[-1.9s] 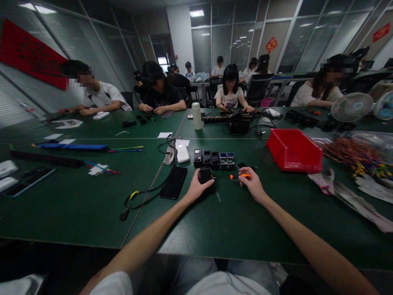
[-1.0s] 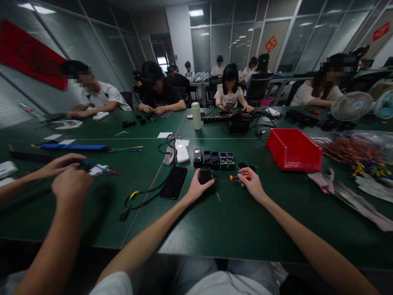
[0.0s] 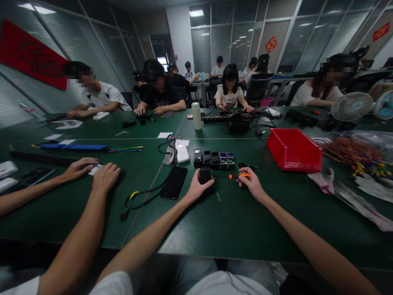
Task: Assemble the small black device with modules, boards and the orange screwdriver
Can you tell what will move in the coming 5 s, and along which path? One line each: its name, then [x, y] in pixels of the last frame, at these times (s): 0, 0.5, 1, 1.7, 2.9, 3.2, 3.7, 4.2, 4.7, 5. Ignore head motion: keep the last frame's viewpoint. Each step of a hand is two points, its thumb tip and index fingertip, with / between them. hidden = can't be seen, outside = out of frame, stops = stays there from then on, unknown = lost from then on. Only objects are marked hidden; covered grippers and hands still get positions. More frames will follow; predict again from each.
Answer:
orange-handled screwdriver: [235, 176] [234, 178] [234, 178] [231, 182] [225, 184] stops
small black device: [204, 175] [204, 175] [205, 175] [205, 176] [214, 187] stops
left hand: [213, 180]/[208, 172] [213, 180]/[208, 172] [213, 181]/[208, 172] [214, 181]/[208, 172] [221, 187]/[217, 179] [222, 189]/[218, 180] [220, 185]/[218, 180] [217, 181]/[218, 179] stops
right hand: [241, 176]/[240, 172] [241, 174]/[239, 178] [240, 175]/[240, 176] [234, 185]/[234, 182] [221, 205]/[220, 176] [223, 205]/[221, 179] stops

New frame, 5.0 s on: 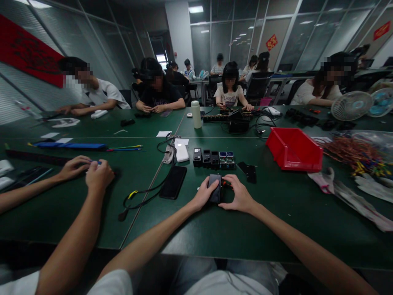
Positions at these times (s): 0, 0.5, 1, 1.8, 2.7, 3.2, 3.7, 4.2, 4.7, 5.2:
orange-handled screwdriver: [226, 184] [226, 184] [228, 185] [232, 180] stops
small black device: [215, 188] [215, 188] [209, 184] [202, 173] stops
left hand: [218, 181]/[218, 178] [217, 182]/[218, 179] [208, 176]/[215, 179] [207, 175]/[206, 170] stops
right hand: [222, 205]/[222, 178] [221, 206]/[222, 179] [230, 189]/[230, 180] [234, 181]/[233, 182] [238, 175]/[235, 179] [237, 178]/[237, 178] stops

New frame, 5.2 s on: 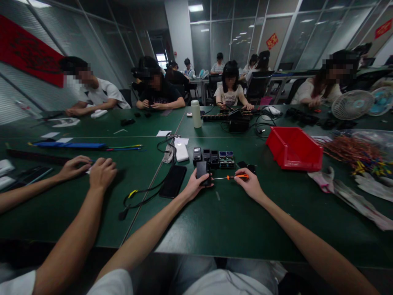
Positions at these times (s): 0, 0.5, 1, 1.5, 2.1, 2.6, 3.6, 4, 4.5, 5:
small black device: [203, 173] [202, 172] [188, 162] [183, 160] [189, 158] [192, 157] hidden hidden [197, 157] [197, 157]
left hand: [208, 175]/[206, 169] [207, 175]/[204, 168] [190, 162]/[186, 155] [183, 159]/[181, 153] [191, 160]/[185, 155] [196, 160]/[189, 153] [205, 168]/[205, 148] [207, 168]/[207, 149] [210, 168]/[209, 150] [213, 168]/[210, 150]

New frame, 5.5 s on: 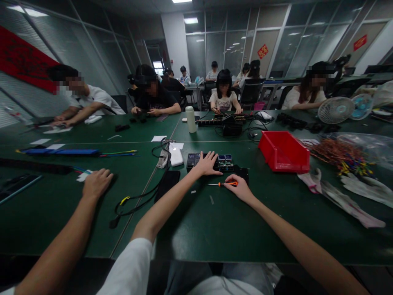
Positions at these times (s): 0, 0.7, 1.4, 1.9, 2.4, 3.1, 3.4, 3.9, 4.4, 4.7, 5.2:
orange-handled screwdriver: [223, 184] [224, 185] [221, 193] [247, 180] [242, 189] [237, 197] stops
open black device housing: [216, 164] hidden hidden hidden hidden hidden hidden hidden hidden [217, 182] [215, 182]
circuit board module with display: [222, 162] [226, 164] [226, 175] [226, 185] [226, 188] [226, 184] [226, 184] [226, 181] stops
left hand: [222, 174]/[219, 154] [230, 173]/[224, 156] [228, 179]/[226, 164] [233, 195]/[227, 170] [234, 199]/[227, 173] [232, 195]/[227, 171] [233, 195]/[228, 170] [233, 193]/[227, 167] [234, 191]/[227, 166] [228, 184]/[224, 166] [195, 175]/[192, 185]
right hand: [226, 184]/[226, 182] [226, 184]/[226, 183] [224, 194]/[223, 191] [248, 167]/[248, 165] [235, 176]/[233, 175] [231, 181]/[229, 180] [231, 182]/[229, 182] [231, 177]/[229, 177] [232, 175]/[234, 179] [240, 172]/[246, 181] [250, 172]/[254, 183]

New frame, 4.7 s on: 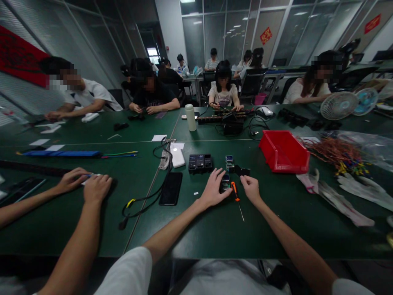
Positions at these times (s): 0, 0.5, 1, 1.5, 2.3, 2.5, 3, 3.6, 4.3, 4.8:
open black device housing: [219, 186] [217, 186] [217, 186] [217, 186] [217, 186] [216, 186] [214, 184] [212, 181] [211, 183] [209, 185]
left hand: [230, 190]/[226, 172] [198, 181]/[196, 190] [204, 176]/[200, 185] [201, 174]/[199, 183] [223, 200]/[217, 176] [222, 199]/[216, 175] [221, 197]/[213, 174] [219, 191]/[210, 171] [209, 180]/[213, 174] [206, 176]/[213, 172]
right hand: [242, 177]/[247, 186] [252, 178]/[255, 189] [255, 182]/[257, 193] [247, 178]/[252, 188] [234, 179]/[239, 189] [232, 180]/[235, 185] [223, 194]/[226, 173] [225, 193]/[230, 169] stops

